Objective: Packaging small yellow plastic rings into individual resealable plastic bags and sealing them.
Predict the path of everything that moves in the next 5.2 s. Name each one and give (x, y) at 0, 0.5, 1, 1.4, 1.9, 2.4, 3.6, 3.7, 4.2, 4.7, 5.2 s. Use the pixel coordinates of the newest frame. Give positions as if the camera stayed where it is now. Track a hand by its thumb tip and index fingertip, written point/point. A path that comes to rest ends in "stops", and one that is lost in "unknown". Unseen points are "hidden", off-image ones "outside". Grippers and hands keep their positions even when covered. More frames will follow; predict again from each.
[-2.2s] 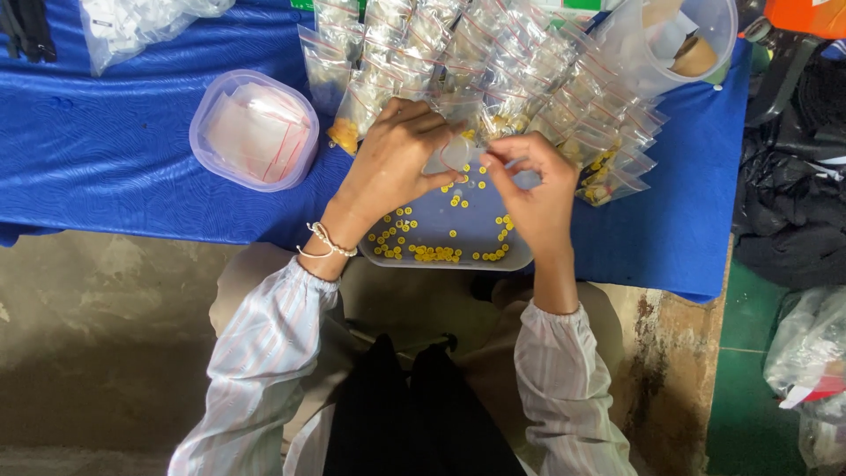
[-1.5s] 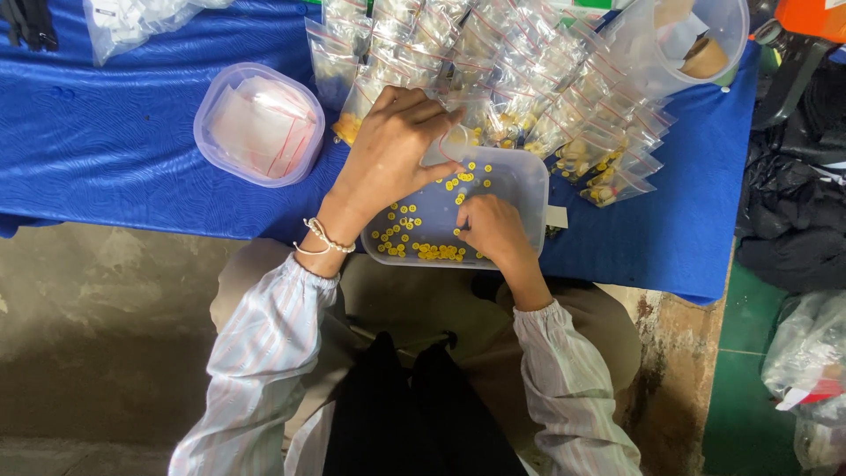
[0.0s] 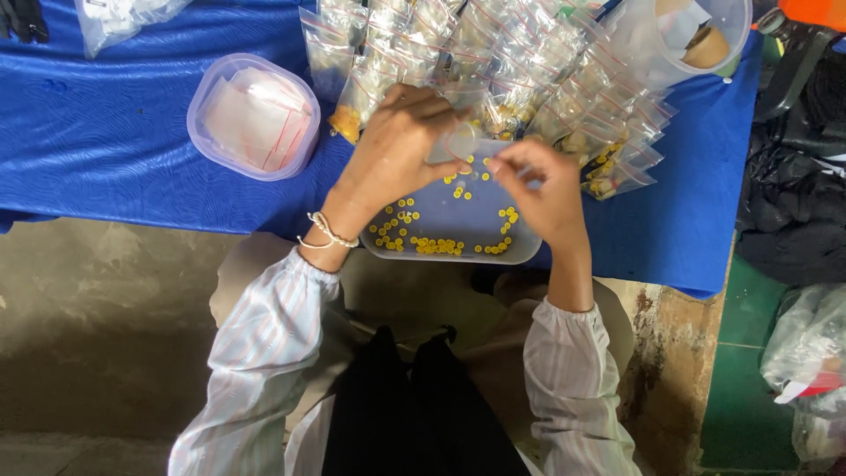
small clear resealable bag: (457, 141) (458, 127) (459, 129) (465, 161) (471, 170) (475, 170) (471, 169) (471, 168) (458, 125) (453, 121) (452, 122)
pinch of small yellow rings: hidden hidden (454, 237) (504, 180) (505, 170) (503, 156) hidden hidden hidden hidden hidden
left hand: (463, 174)/(469, 114) (479, 158)/(475, 97) (480, 164)/(475, 102) (473, 187)/(481, 146) (481, 198)/(477, 158) (482, 197)/(479, 160) (478, 193)/(477, 159) (478, 193)/(477, 159) (470, 128)/(468, 72) (476, 145)/(468, 85) (474, 148)/(466, 88)
right hand: (490, 163)/(492, 168) (442, 245)/(462, 237) (452, 237)/(451, 240) (499, 183)/(501, 165) (501, 167)/(505, 145) (492, 157)/(510, 140) (486, 154)/(495, 144) (486, 153)/(493, 143) (453, 190)/(458, 189) (403, 223)/(405, 221) (411, 208)/(410, 214)

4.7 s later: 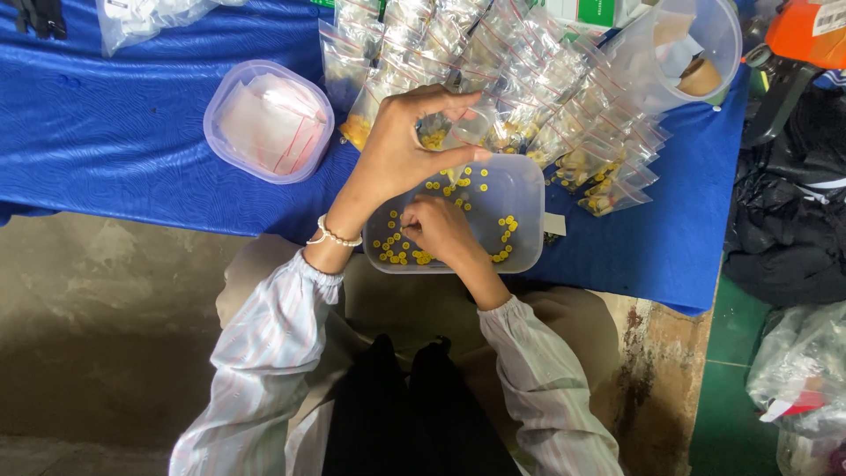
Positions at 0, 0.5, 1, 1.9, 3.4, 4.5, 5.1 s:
small clear resealable bag: (467, 132) (466, 132) (467, 133) (466, 132) (471, 167) (499, 183) (476, 203)
left hand: (488, 156)/(483, 99) (486, 159)/(481, 101) (486, 159)/(483, 102) (488, 158)/(485, 104) (478, 190)/(490, 149) (508, 202)/(511, 170) (474, 222)/(481, 170)
right hand: (405, 230)/(408, 229) (416, 216)/(415, 221) (427, 210)/(425, 211) (421, 236)/(426, 241) (508, 174)/(508, 157) (513, 179)/(522, 164) (500, 195)/(511, 194)

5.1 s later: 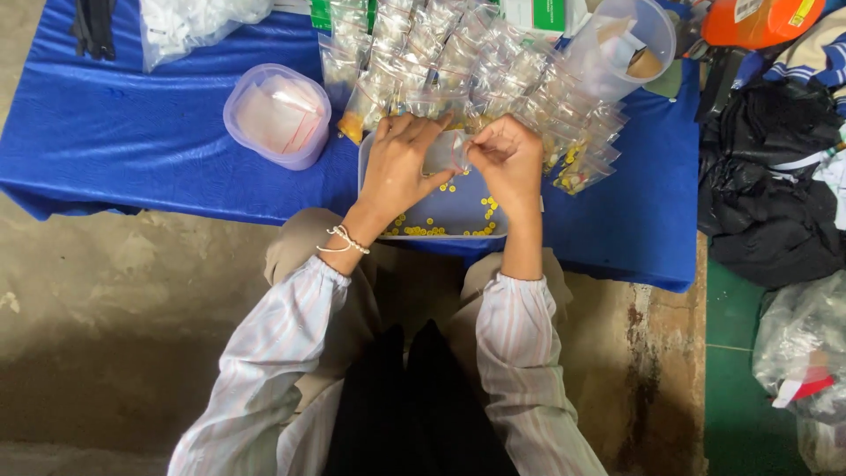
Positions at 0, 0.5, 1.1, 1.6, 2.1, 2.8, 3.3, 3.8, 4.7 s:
small clear resealable bag: (449, 152) (417, 141) (402, 137) (420, 140) (433, 130) (454, 128) (449, 155) (448, 167) (452, 135)
left hand: (451, 173)/(449, 120) (431, 162)/(419, 127) (427, 153)/(406, 120) (431, 155)/(426, 122) (440, 149)/(437, 111) (459, 146)/(463, 106) (461, 141)/(463, 125) (449, 159)/(437, 125) (448, 148)/(449, 143)
right hand: (470, 146)/(478, 141) (490, 161)/(495, 153) (494, 194)/(487, 193) (493, 192)/(484, 195) (492, 164)/(485, 155) (473, 124)/(473, 108) (488, 119)/(491, 107) (489, 138)/(488, 124) (471, 132)/(473, 121)

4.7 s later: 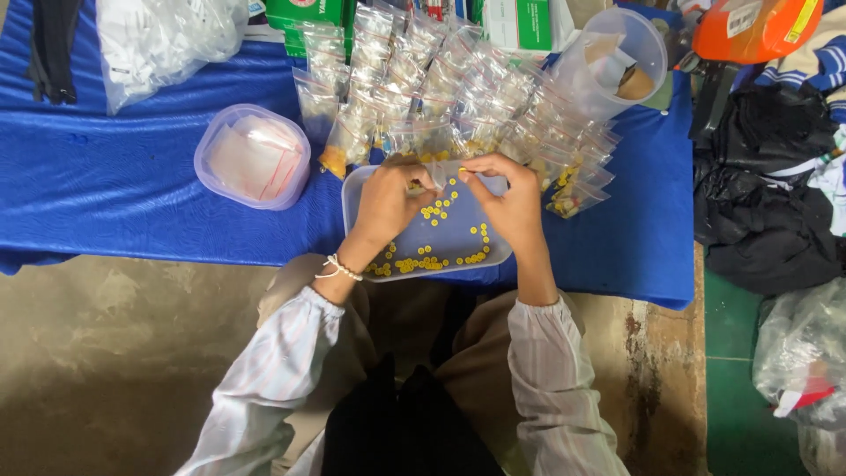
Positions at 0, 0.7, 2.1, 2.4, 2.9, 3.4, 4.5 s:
small clear resealable bag: (439, 178) (437, 173) (425, 164) (398, 142) (411, 148) stops
left hand: (435, 190)/(436, 185) (428, 176)/(423, 181) (426, 188)/(419, 160) (415, 159)/(396, 129) (420, 172)/(412, 137) stops
right hand: (459, 175)/(460, 165) (442, 177)/(444, 172) (455, 158)/(450, 148) (387, 244)/(386, 228) (363, 259)/(366, 257) (371, 258)/(373, 265) (379, 258)/(370, 255)

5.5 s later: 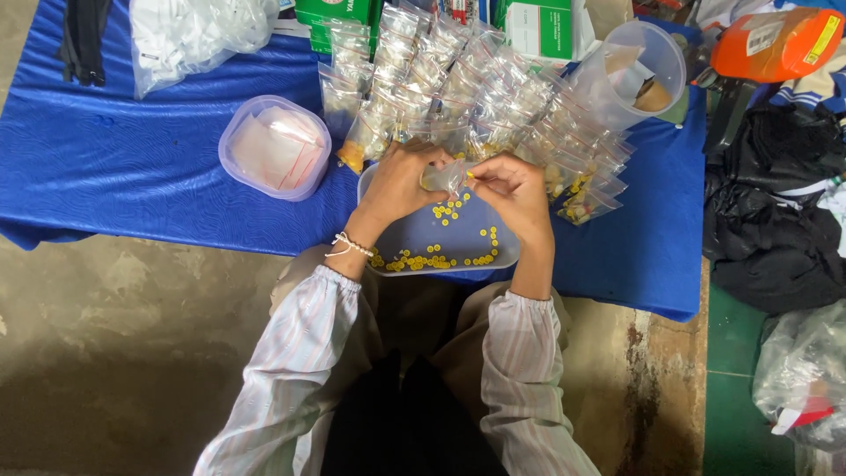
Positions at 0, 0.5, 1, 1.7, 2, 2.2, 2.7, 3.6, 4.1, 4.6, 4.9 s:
small clear resealable bag: (448, 178) (449, 177) (439, 157) (439, 157) (439, 157) (439, 156) (440, 170) (436, 173) stops
left hand: (444, 197)/(449, 166) (445, 196)/(445, 171) (439, 178)/(433, 156) (437, 176)/(435, 153) (437, 176)/(434, 153) (437, 176)/(435, 153) (437, 188)/(437, 161) (438, 190)/(432, 168) stops
right hand: (471, 186)/(472, 167) (466, 172)/(472, 158) (462, 211)/(457, 202) (466, 200)/(461, 196) (461, 208)/(455, 205) (463, 208)/(458, 209) (462, 198)/(460, 190) (469, 193)/(466, 183) (445, 217)/(443, 212) (450, 213)/(446, 206) (451, 200)/(448, 192)

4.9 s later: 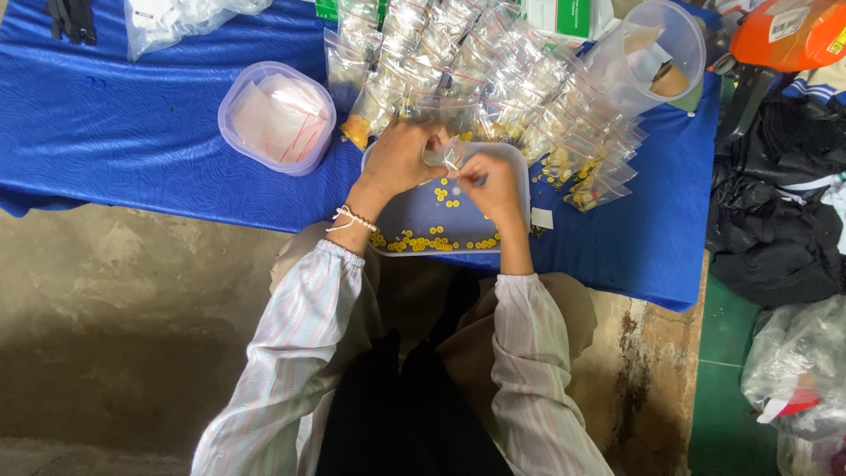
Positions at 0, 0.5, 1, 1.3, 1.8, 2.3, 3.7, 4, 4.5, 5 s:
right hand: (458, 180)/(455, 171) (470, 177)/(469, 168) (457, 204)/(451, 195) (459, 203)/(455, 198) (451, 204)/(448, 197) (451, 208)/(445, 203) (450, 212)/(453, 205) (476, 162)/(476, 149) (456, 192)/(451, 192) (452, 202)/(448, 201)

